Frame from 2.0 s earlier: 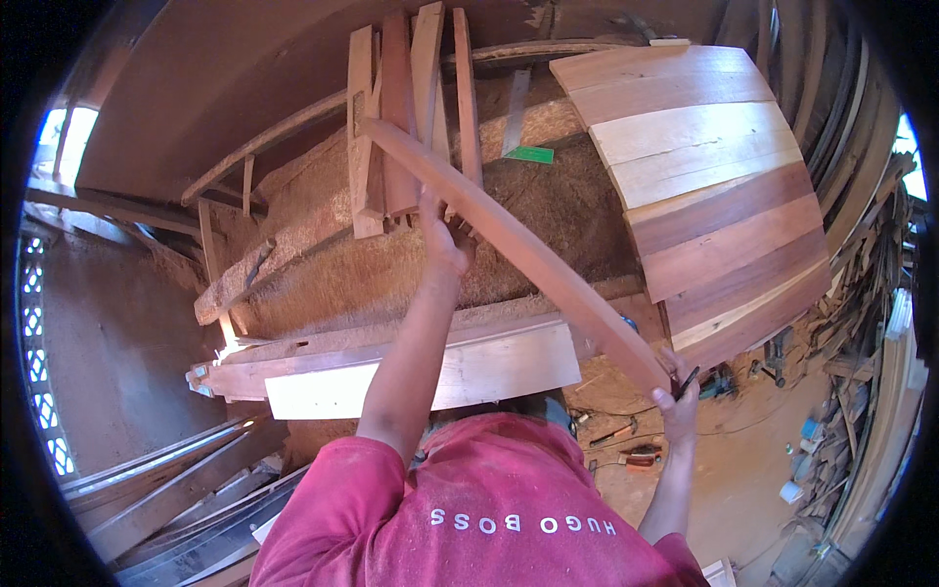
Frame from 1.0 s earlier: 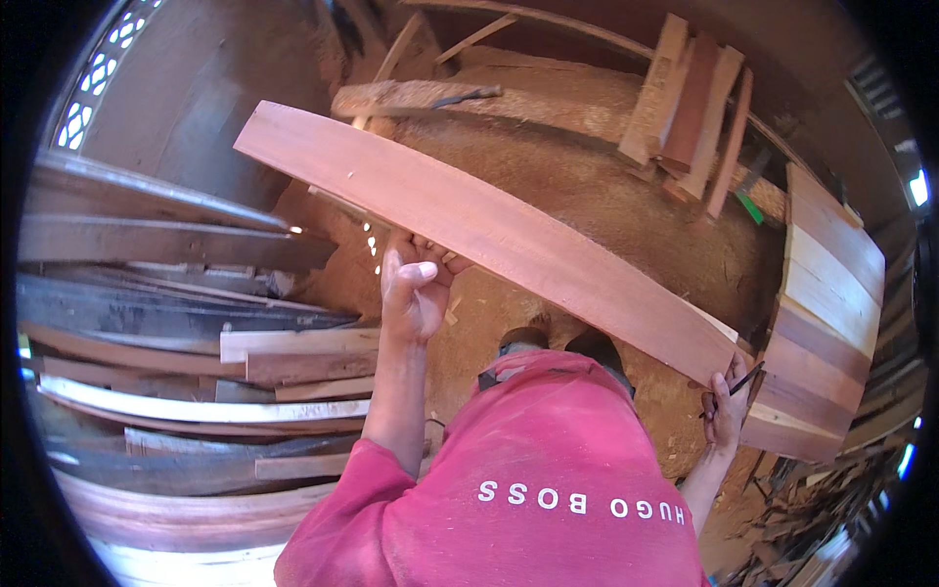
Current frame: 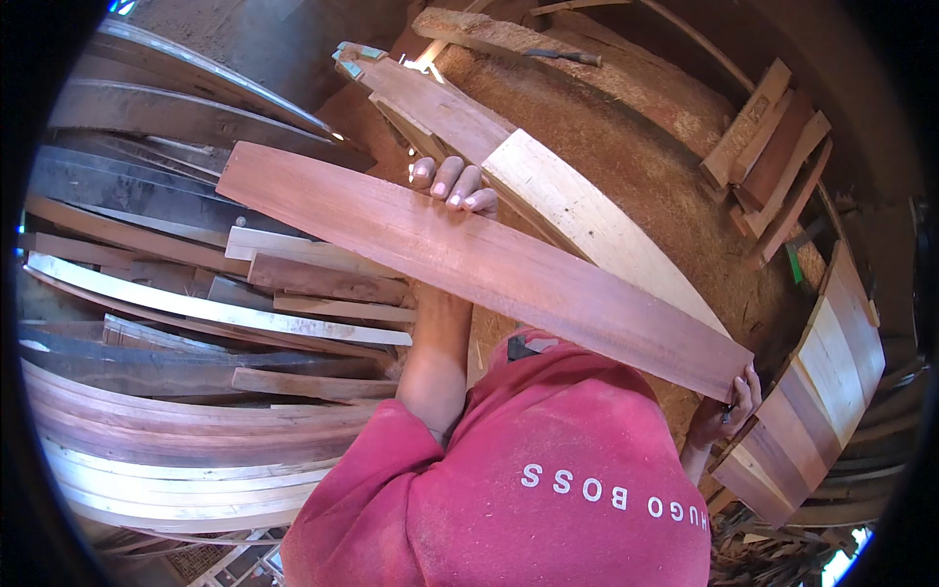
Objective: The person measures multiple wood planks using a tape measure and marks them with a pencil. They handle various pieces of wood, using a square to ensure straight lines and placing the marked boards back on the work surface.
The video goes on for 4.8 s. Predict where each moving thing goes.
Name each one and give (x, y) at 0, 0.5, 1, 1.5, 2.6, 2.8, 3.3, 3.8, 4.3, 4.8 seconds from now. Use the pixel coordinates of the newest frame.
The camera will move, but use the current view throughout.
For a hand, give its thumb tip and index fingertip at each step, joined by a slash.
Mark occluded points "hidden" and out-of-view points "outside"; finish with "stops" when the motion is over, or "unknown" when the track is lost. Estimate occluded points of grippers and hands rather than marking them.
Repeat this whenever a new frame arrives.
reddish wooden plank: (491, 264) (561, 281) (632, 276) (624, 270) (633, 291) (632, 292) (634, 292) (630, 291) (628, 285) (628, 282)
dark pencil: (729, 409) (736, 409) (756, 449) (759, 418) (724, 414) (721, 412) (719, 416) (723, 421) (717, 413) (714, 414)
left hand: (415, 175)/(421, 178) (456, 220)/(493, 206) (615, 253)/(622, 278) (588, 242)/(586, 271) (476, 166)/(483, 144) (472, 163)/(478, 140) (478, 165)/(481, 136) (473, 168)/(477, 140) (473, 172)/(475, 146) (473, 168)/(471, 144)
right hand: (721, 376)/(739, 378) (707, 402)/(731, 383) (752, 437)/(745, 440) (750, 406)/(746, 401) (713, 412)/(720, 411) (714, 412)/(718, 414) (714, 418)/(716, 419) (710, 415)/(717, 413) (705, 405)/(716, 404) (705, 403)/(714, 404)

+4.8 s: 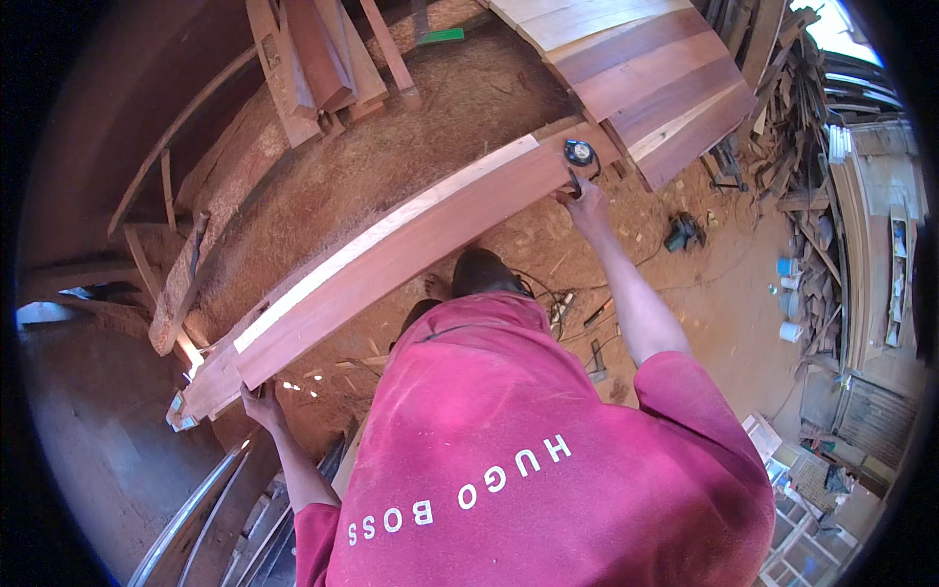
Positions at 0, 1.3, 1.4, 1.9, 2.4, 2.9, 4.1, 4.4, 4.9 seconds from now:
dark reddish wooden plank: (315, 44) (308, 34) (311, 38) (380, 8) (502, 88) (449, 125) (290, 387) (307, 411) (295, 402)
dark pencil: (574, 183) (365, 70) (354, 75) (493, 71) (704, 127) (737, 183) (591, 209) (583, 201) (579, 172)
left hand: (268, 377)/(249, 372) (415, 405)/(390, 410) (429, 407)/(405, 414) (337, 350)/(319, 352) (388, 72)/(398, 85) (289, 113)/(323, 87) (184, 443)/(181, 432) (185, 450)/(191, 453) (197, 445)/(198, 442)
right hand: (555, 194)/(561, 181) (347, 85)/(373, 87) (335, 91)/(366, 92) (458, 31)/(468, 41) (674, 122)/(667, 133) (703, 189)/(691, 183) (573, 226)/(531, 212) (542, 254)/(520, 188) (568, 191)/(521, 175)

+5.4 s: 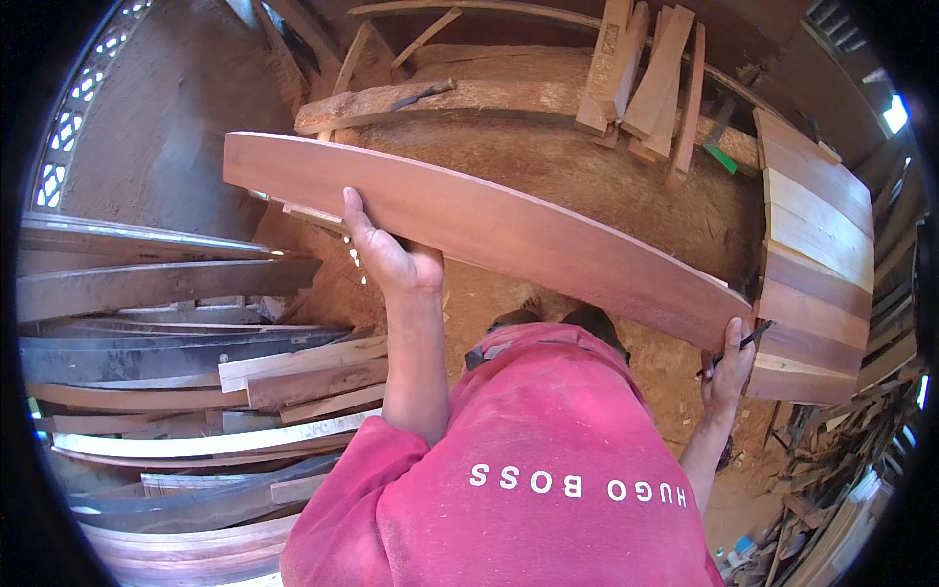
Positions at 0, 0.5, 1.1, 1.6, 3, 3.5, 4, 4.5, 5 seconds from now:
dark reddish wooden plank: (499, 235) (510, 232) (562, 248) (555, 253) (616, 200) (586, 216) (560, 259) stops
dark pencil: (753, 336) (762, 337) (781, 327) (752, 317) (830, 330) (807, 324) (753, 327) (736, 344) (724, 337)
left hand: (337, 201)/(362, 172) (340, 204)/(363, 171) (326, 175)/(322, 177) (347, 210)/(347, 211) (295, 156)/(290, 152) (325, 176)/(314, 170) (357, 229)/(349, 207) (372, 242)/(361, 214) (370, 231)/(369, 217)
right hand: (740, 318)/(727, 315) (749, 321)/(732, 324) (769, 310)/(756, 320) (734, 314)/(736, 308) (812, 301)/(816, 290) (783, 304)/(787, 294) (734, 317)/(739, 307) (722, 341)/(727, 328) (720, 343)/(723, 335)

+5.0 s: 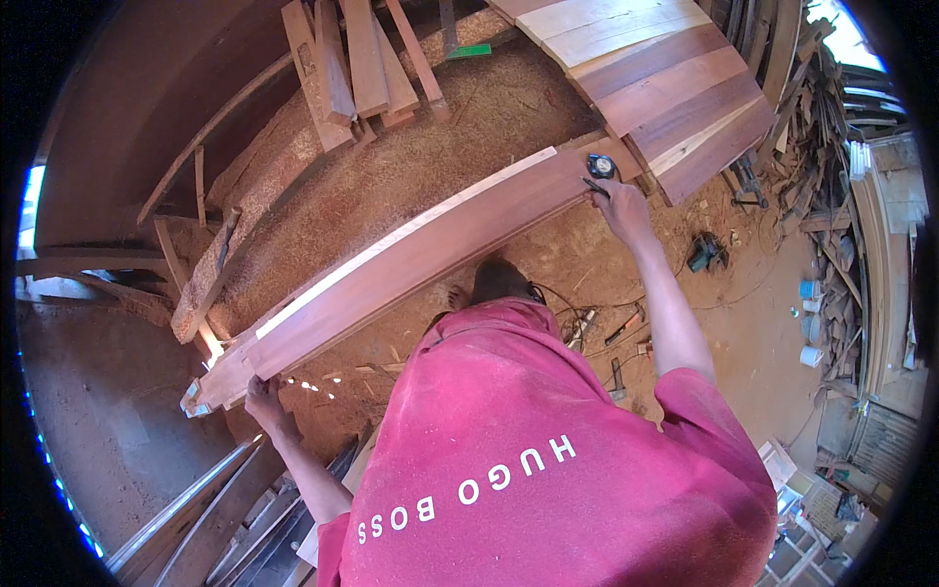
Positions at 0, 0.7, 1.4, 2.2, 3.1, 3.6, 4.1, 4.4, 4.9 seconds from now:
salmon-colored wooden plank: (415, 48) (415, 48) hidden hidden (410, 41) (407, 33) (427, 29) (431, 22) (494, 24)
dark pencil: (597, 188) (599, 191) (606, 194) (607, 195) (451, 91) (440, 85) hidden hidden hidden
left hand: (273, 378)/(264, 369) (272, 380)/(262, 370) (276, 378)/(266, 371) (278, 382)/(265, 373) (426, 398)/(417, 401) (419, 405)/(418, 411) (423, 399)/(421, 403) (417, 408)/(416, 413) (339, 232)/(330, 224)
right hand: (597, 196)/(595, 186) (598, 194)/(593, 188) (600, 192)/(598, 183) (601, 196)/(600, 195) (433, 99)/(454, 111) (424, 105)/(460, 86) (453, 76)/(451, 95) (465, 58)/(460, 77) (583, 92)/(571, 105)

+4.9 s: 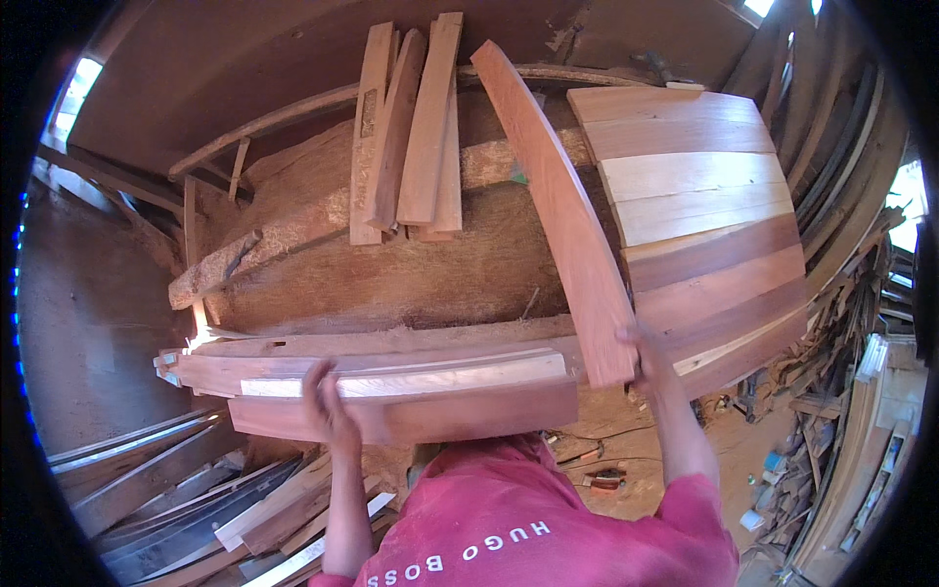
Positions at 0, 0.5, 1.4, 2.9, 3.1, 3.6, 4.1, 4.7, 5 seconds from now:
salmon-colored wooden plank: (565, 213) (472, 322) (118, 432) (443, 406) (438, 406) (436, 401) (435, 400) (432, 404) (417, 409)
dark pencil: hidden (597, 508) (539, 475) (594, 420) (595, 412) (590, 406) (591, 402) (605, 402) (668, 374)
left hand: (333, 381)/(328, 365) (423, 315)/(494, 309) (211, 516)/(216, 445) (369, 434)/(352, 386) (367, 433)/(351, 384) (353, 434)/(347, 386) (352, 435)/(349, 388) (355, 434)/(350, 388) (362, 439)/(351, 390)
right hand: (616, 334)/(603, 320) (571, 526)/(599, 475) (520, 470)/(528, 466) (578, 423)/(596, 401) (574, 416)/(593, 398) (576, 409)/(590, 392) (575, 406)/(589, 388) (585, 408)/(603, 384) (633, 369)/(645, 346)

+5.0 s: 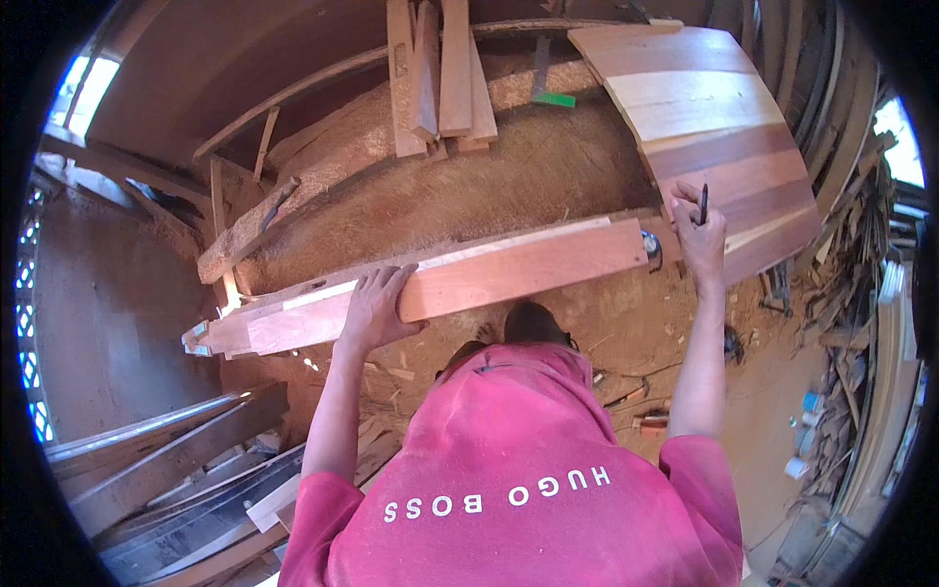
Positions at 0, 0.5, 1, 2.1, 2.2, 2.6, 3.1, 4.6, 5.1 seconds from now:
salmon-colored wooden plank: (477, 279) (455, 301) stops
light tan thin plank: (455, 62) (455, 62) (455, 62) (455, 62) (455, 62) (455, 62) (455, 62) (484, 66) (504, 106)
dark pencil: (703, 204) (516, 118) hidden hidden hidden hidden hidden (548, 114) (592, 174)
left hand: (420, 323)/(410, 264) (397, 265)/(384, 260) (396, 271)/(387, 267) (393, 276)/(388, 273) (393, 278)/(387, 275) (394, 277)/(388, 273) (395, 277)/(389, 275) (401, 268)/(393, 266) (407, 233)/(403, 227)
right hand: (671, 201)/(676, 186) (499, 130)/(510, 143) (524, 132)/(526, 144) (543, 124)/(556, 124) (538, 119)/(553, 108) (545, 112)/(550, 94) (530, 120)/(537, 117) (515, 105)/(522, 113) (591, 180)/(593, 140)

